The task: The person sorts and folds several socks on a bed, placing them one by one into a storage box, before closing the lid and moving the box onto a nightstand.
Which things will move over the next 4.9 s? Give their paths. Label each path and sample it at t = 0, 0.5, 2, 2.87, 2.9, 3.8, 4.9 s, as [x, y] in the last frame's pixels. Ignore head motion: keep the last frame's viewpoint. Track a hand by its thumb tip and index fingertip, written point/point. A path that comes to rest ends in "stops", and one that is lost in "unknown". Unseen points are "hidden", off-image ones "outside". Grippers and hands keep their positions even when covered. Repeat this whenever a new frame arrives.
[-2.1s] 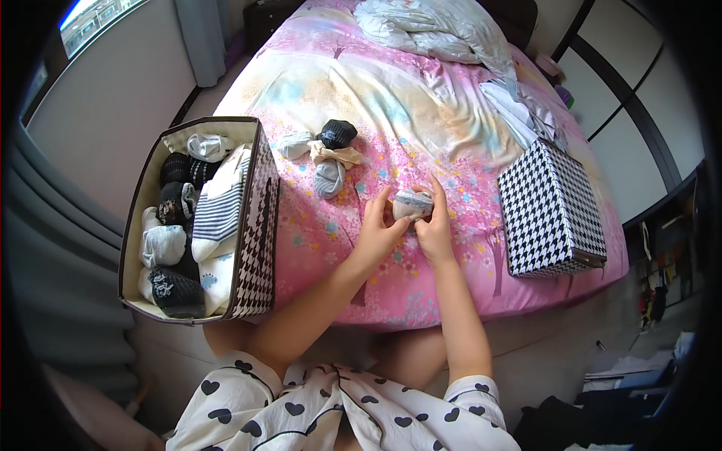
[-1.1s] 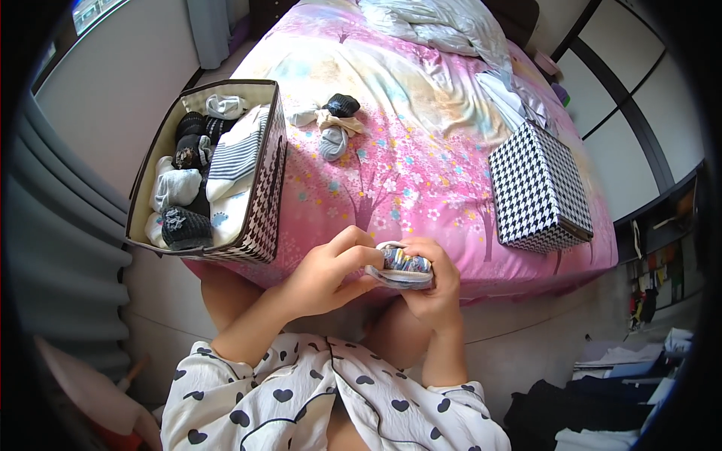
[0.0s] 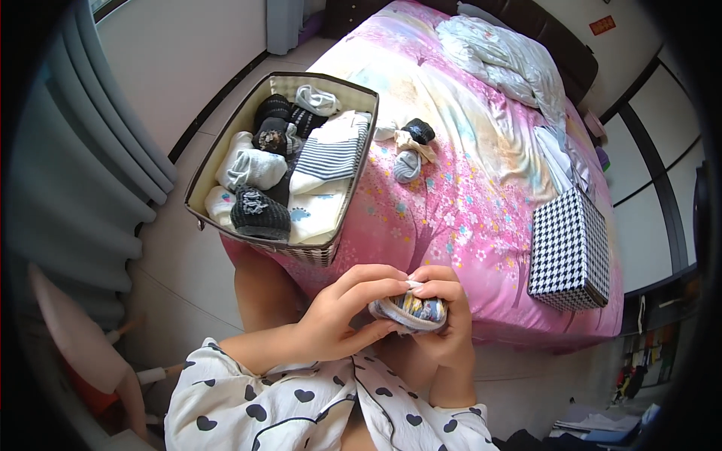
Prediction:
multicolored patterned socks: [413, 309] [289, 188] [303, 113] stops
gray socks: [407, 166] [407, 166] [407, 166] [407, 166] [407, 166] [425, 205] [391, 285]
left hand: [391, 326]/[403, 287] [278, 211]/[272, 174] [297, 141]/[325, 99] [410, 193]/[393, 160] [408, 194]/[391, 162] [408, 209]/[410, 193] [383, 309]/[377, 270]
right hand: [401, 325]/[415, 294] [312, 216]/[305, 166] [352, 147]/[347, 116] [414, 201]/[422, 175] [414, 195]/[423, 172] [425, 209]/[431, 204] [414, 295]/[410, 256]

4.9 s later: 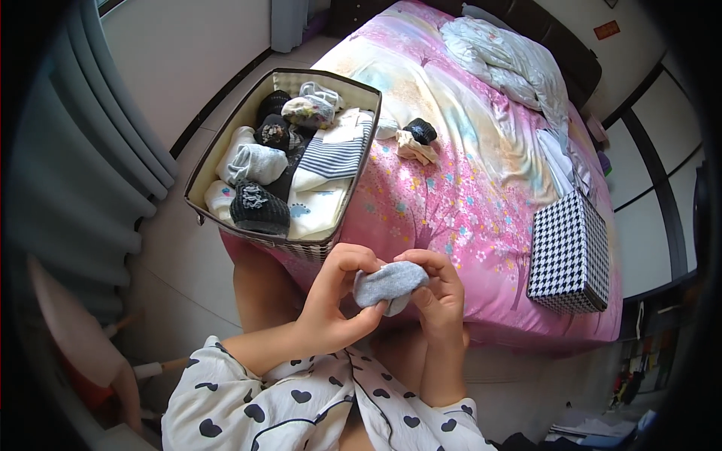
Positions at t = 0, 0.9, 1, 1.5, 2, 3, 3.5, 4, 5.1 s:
gray socks: [390, 284] [285, 129] [296, 127] [303, 144] [297, 142] stops
white socks: [387, 129] [387, 129] [387, 129] [387, 129] [387, 129] [387, 129] [376, 131] [387, 153] [421, 196]
black socks with blue motif: [421, 131] [421, 131] [421, 131] [421, 131] [421, 131] [421, 131] [418, 128] [422, 143] [439, 195]
beige socks: [416, 150] [416, 150] [416, 150] [416, 150] [416, 150] [416, 150] [390, 146] [406, 166] [425, 225]
left hand: [382, 308]/[377, 269] [282, 152]/[278, 118] [288, 159]/[280, 126] [283, 179]/[294, 154] [253, 160]/[279, 126] [418, 195]/[401, 159] [409, 217]/[393, 184] [398, 200]/[369, 175] [410, 215]/[420, 196]
right hand: [413, 294]/[411, 256] [314, 118]/[304, 103] [321, 114]/[313, 103] [331, 144]/[307, 136] [320, 166]/[293, 135] [430, 178]/[424, 163] [372, 156]/[380, 131] [397, 175]/[397, 157] [430, 232]/[445, 211]

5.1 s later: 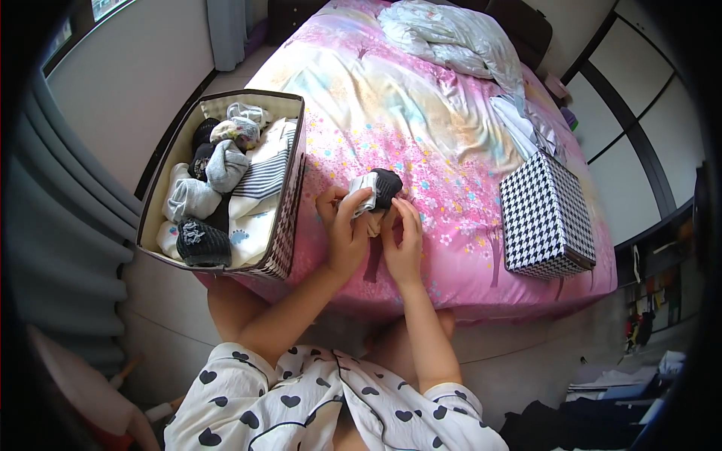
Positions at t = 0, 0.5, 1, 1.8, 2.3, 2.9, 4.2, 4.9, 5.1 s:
white socks: [362, 193] [382, 271] [226, 265] [200, 144] [195, 153] [191, 149] stops
black socks with blue motif: [386, 187] [375, 189] [375, 189] [375, 189] [375, 189] [375, 189] [390, 190] [318, 247] [243, 207]
left hand: [359, 213]/[364, 193] [374, 294]/[374, 260] [234, 293]/[190, 244] [192, 170]/[192, 142] [184, 168]/[192, 160] [234, 282]/[230, 219] [377, 220]/[378, 185] [307, 307]/[319, 295] [246, 266]/[233, 229]
right hand: [386, 226]/[396, 201] [387, 270]/[400, 250] [258, 263]/[254, 208] [212, 126]/[213, 124] [205, 147]/[205, 148] [268, 237]/[235, 216] [393, 210]/[412, 181] [347, 284]/[390, 206] [284, 207]/[291, 164]

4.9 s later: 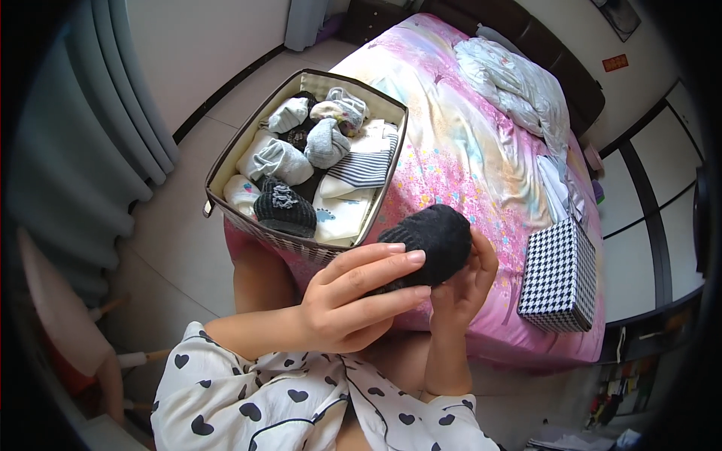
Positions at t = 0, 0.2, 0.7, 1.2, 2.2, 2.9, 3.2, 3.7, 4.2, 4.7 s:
black socks with blue motif: [423, 248] [365, 192] [331, 199] [341, 205] stops
beige socks: [446, 235] [446, 235] [446, 235] [446, 235] [446, 235] [430, 236] [432, 252] [427, 247] [441, 261] [450, 276]
left hand: [387, 299]/[416, 289] [343, 247]/[362, 210] [318, 224]/[320, 196] [326, 222]/[323, 213] [413, 306]/[441, 294] [418, 244]/[424, 217] [413, 247]/[421, 234] [399, 230]/[404, 220] [433, 243]/[443, 236] [434, 287]/[440, 266]
right hand: [431, 286]/[479, 231] [400, 205]/[409, 169] [373, 187]/[369, 172] [348, 176]/[344, 155] [407, 278]/[408, 259] [426, 255]/[454, 234] [435, 256]/[455, 238] [452, 260]/[454, 253] [446, 274]/[459, 251] [461, 272]/[459, 260]

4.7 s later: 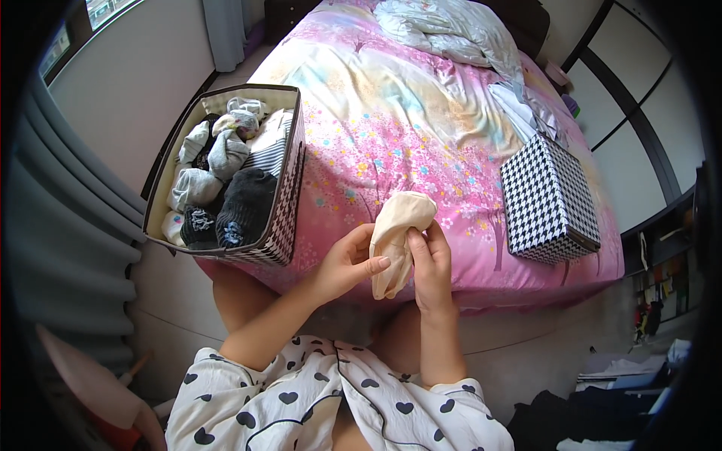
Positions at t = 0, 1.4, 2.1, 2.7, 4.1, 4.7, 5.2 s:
beige socks: [398, 239] [196, 177] [210, 184] [183, 191] hidden hidden hidden
houndstooth storage box with lid: [230, 175] [230, 175] [230, 175] [230, 175] [255, 169] [236, 175] [241, 177]
left hand: [383, 256]/[390, 231] [182, 193]/[180, 162] [219, 223]/[222, 217] [186, 289]/[189, 277] [168, 213]/[182, 202] [156, 203]/[164, 170] [146, 198]/[167, 176]
right hand: [411, 230]/[407, 218] [232, 177]/[231, 166] [235, 205]/[234, 198] [182, 262]/[169, 243] [307, 181]/[336, 129] [276, 197]/[293, 163] [279, 203]/[294, 163]

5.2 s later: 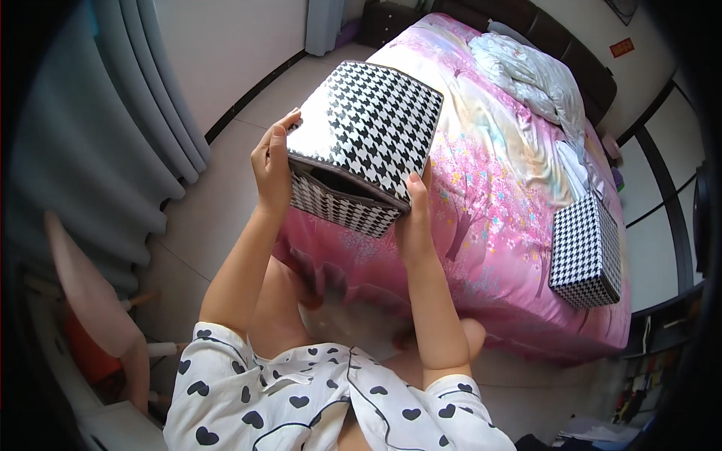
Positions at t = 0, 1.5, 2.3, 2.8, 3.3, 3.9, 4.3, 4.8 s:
houndstooth storage box with lid: [361, 147] [378, 117] [366, 126] [222, 7] outside outside outside outside
left hand: [278, 124]/[298, 116] [321, 93]/[329, 85] [311, 92]/[311, 113] outside/[149, 23] outside outside outside outside
right hand: [411, 176]/[417, 151] [425, 145]/[402, 155] [402, 129]/[384, 147] outside/[252, 9] outside outside outside outside

